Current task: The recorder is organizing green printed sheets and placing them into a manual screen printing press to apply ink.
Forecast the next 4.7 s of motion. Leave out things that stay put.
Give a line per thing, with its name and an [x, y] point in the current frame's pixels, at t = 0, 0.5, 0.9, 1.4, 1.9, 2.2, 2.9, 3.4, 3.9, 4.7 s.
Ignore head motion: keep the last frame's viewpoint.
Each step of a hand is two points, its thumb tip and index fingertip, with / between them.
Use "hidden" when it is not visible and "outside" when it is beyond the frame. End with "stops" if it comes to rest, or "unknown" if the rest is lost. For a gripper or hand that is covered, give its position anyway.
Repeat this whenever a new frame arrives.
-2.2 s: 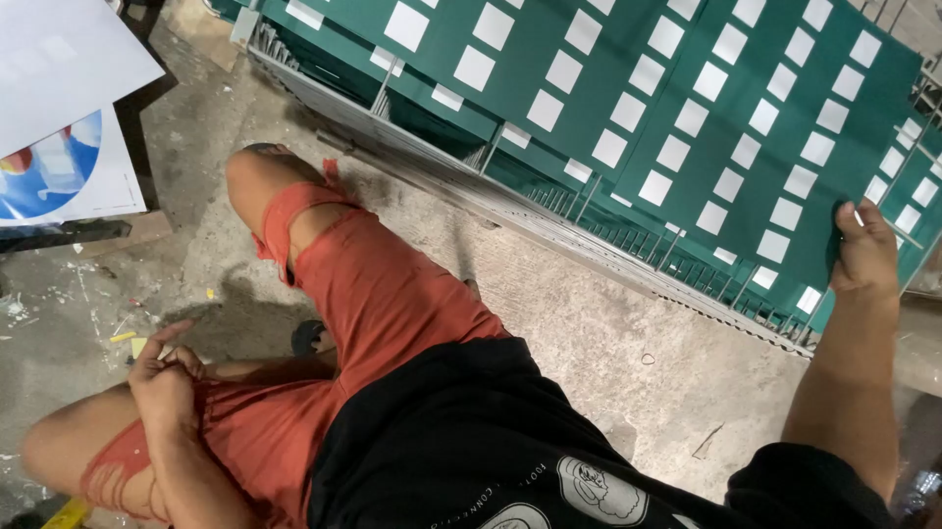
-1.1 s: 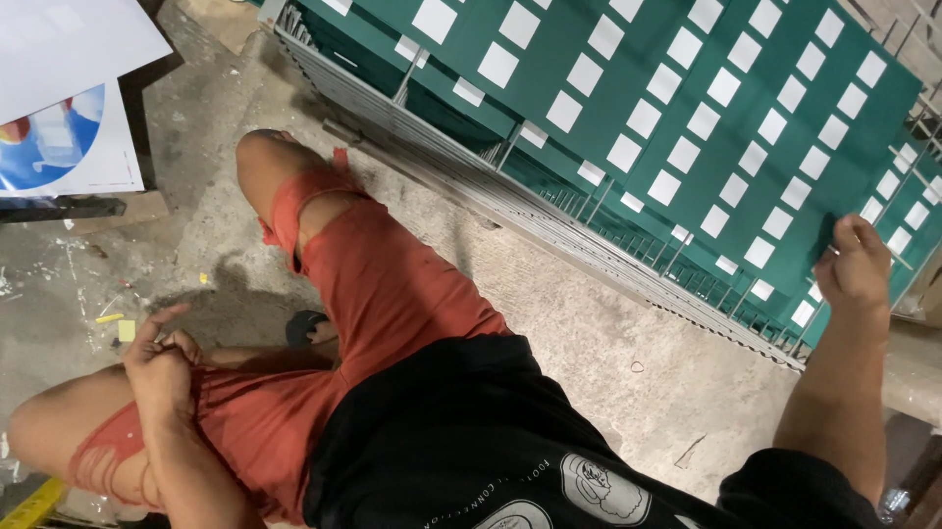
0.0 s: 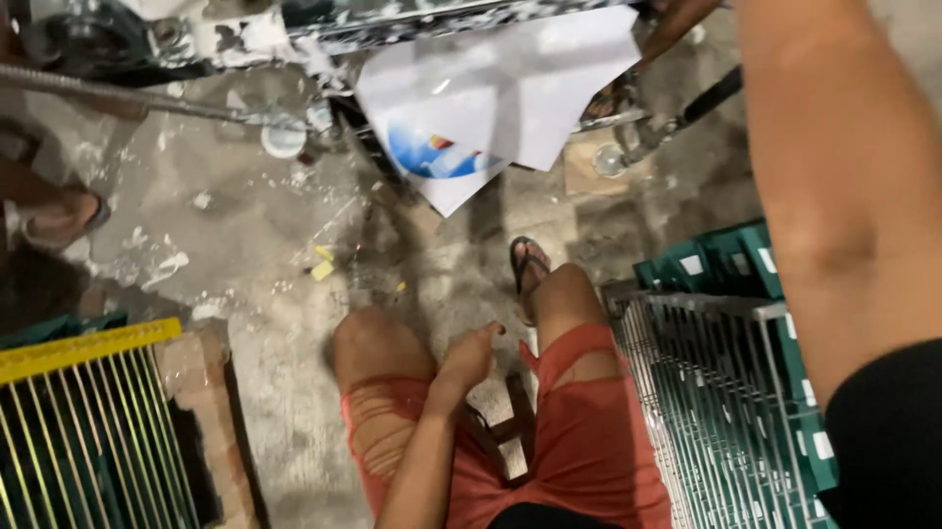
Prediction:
green sheet with white squares: hidden hidden [654, 271] [628, 371] [575, 316] [563, 292] [556, 294] [555, 292] [557, 293] outside
left hand: [483, 354]/[498, 331] [483, 345]/[502, 317] [473, 326]/[498, 305] [484, 375]/[496, 346] [469, 368]/[479, 328] [459, 340]/[468, 310] [453, 332]/[458, 301] [455, 334]/[447, 292] [458, 337]/[451, 293] [409, 258]/[423, 251]

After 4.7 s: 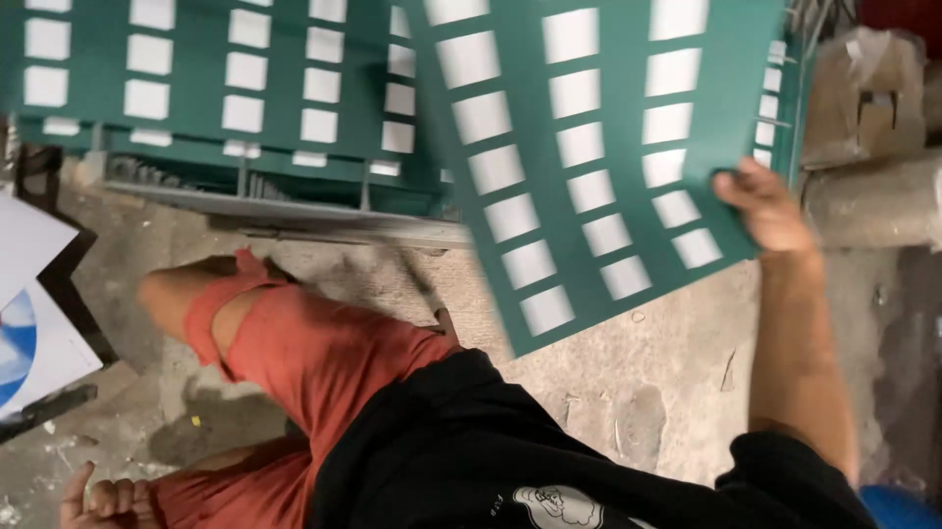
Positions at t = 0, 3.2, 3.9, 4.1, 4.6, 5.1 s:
green sheet with white squares: hidden hidden [225, 320] [204, 379] [196, 399] [175, 396]
left hand: [90, 493]/[94, 473] [177, 375]/[150, 357] outside/[69, 514] outside/[188, 487] [199, 514]/[157, 493] [169, 520]/[120, 508]

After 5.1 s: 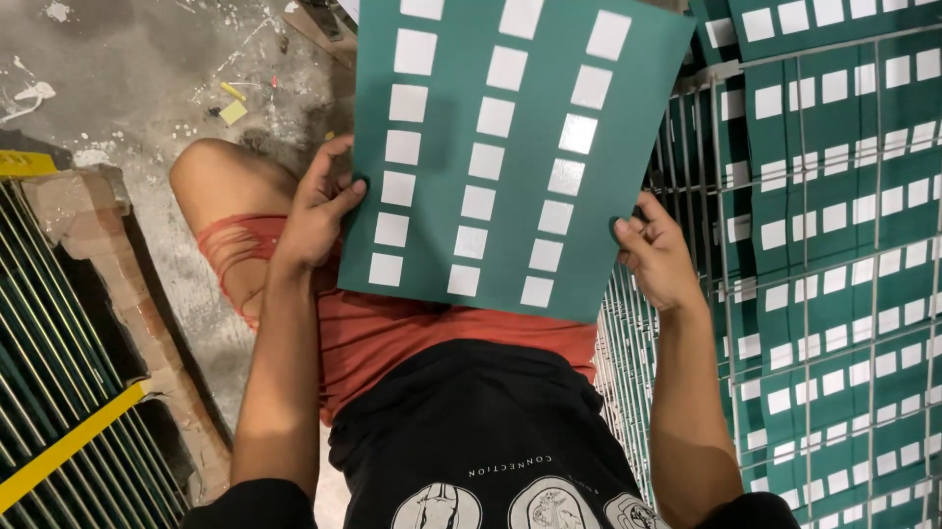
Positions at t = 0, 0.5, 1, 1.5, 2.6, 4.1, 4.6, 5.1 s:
green sheet with white squares: [490, 151] [495, 124] [503, 122] [733, 124] [840, 92] hidden hidden [875, 113]
left hand: [366, 186]/[361, 140] [369, 183]/[362, 133] [369, 181]/[369, 142] [330, 213]/[357, 187] [380, 228]/[407, 202] [401, 233]/[421, 214] [410, 232]/[423, 217] [325, 164]/[361, 163]
right hand: [620, 219]/[614, 196] [613, 222]/[610, 204] [618, 224]/[615, 207] [790, 248]/[796, 221] [848, 209]/[847, 213] unknown

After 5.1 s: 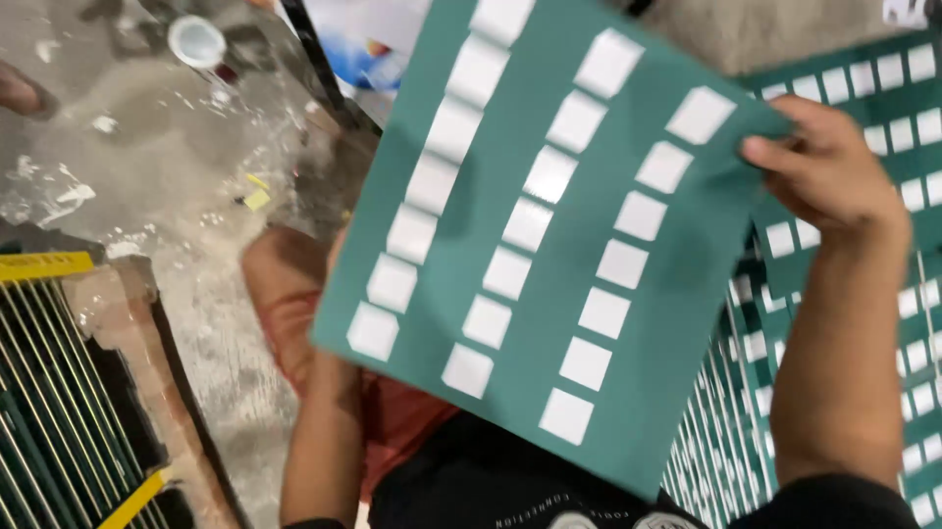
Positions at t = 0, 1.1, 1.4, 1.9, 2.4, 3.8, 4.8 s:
green sheet with white squares: [533, 213] [488, 200] [476, 196] [478, 201] [477, 199] [897, 303] [879, 323]
left hand: [362, 229]/[392, 225] [381, 238]/[386, 211] [365, 234]/[368, 210] [370, 237]/[372, 218] [368, 236]/[370, 214] [343, 251]/[356, 231] [344, 265]/[357, 233]
right hand: [753, 137]/[752, 118] [626, 266]/[611, 251] [602, 266]/[592, 254] [598, 276]/[588, 264] [595, 276]/[585, 264] [865, 428]/[865, 413] [867, 439]/[860, 431]

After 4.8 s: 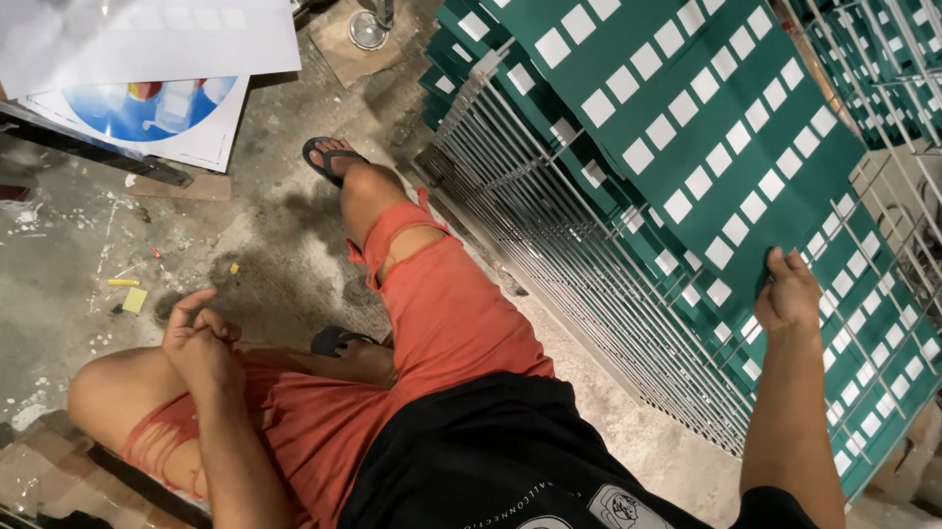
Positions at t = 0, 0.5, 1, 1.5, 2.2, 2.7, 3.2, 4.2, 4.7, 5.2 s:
green sheet with white squares: [737, 138] [742, 164] stops
green sheet with white squares: hidden hidden hidden hidden [323, 289] [325, 274] [301, 254] [314, 246] stops
left hand: [217, 329]/[210, 293] [240, 310]/[245, 291] [254, 321]/[248, 292] [249, 315]/[245, 284] [231, 351]/[249, 311] [252, 336]/[250, 297] [236, 324]/[229, 288] stops
right hand: [780, 249]/[774, 244] outside unknown

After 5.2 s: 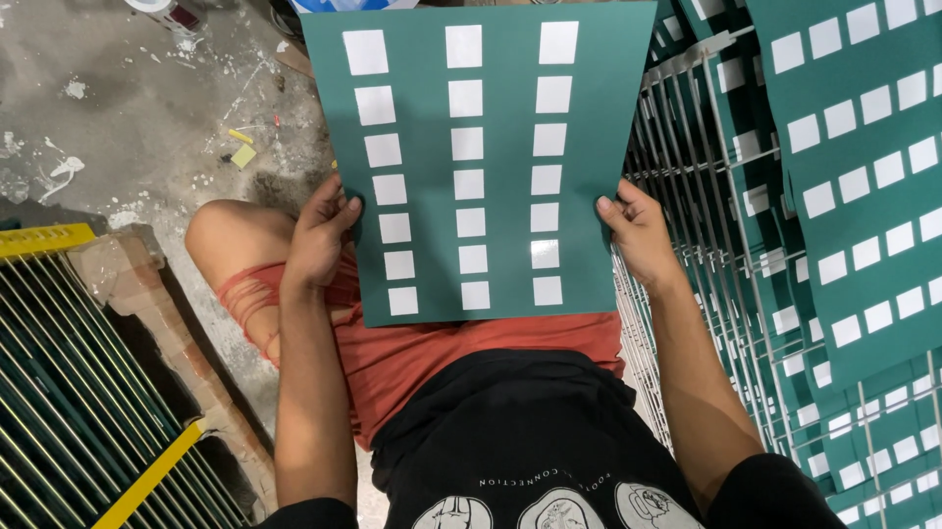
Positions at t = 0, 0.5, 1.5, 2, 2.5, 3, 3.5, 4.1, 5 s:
green sheet with white squares: [468, 156] [603, 176] outside outside outside outside hidden hidden hidden
left hand: [360, 200]/[366, 168] [344, 207]/[347, 173] [318, 190]/[330, 170] [319, 190]/[332, 170] [317, 204]/[330, 175] [325, 214]/[340, 190] [373, 238]/[389, 209] [390, 235]/[393, 214] [392, 233]/[390, 213]
right hand: [597, 199]/[588, 182] [700, 237]/[687, 223] [916, 455]/[907, 449] [935, 454]/[927, 450] outside/[934, 454] [840, 307]/[832, 299] [409, 217]/[413, 226] [414, 229]/[417, 232] [412, 230]/[417, 228]

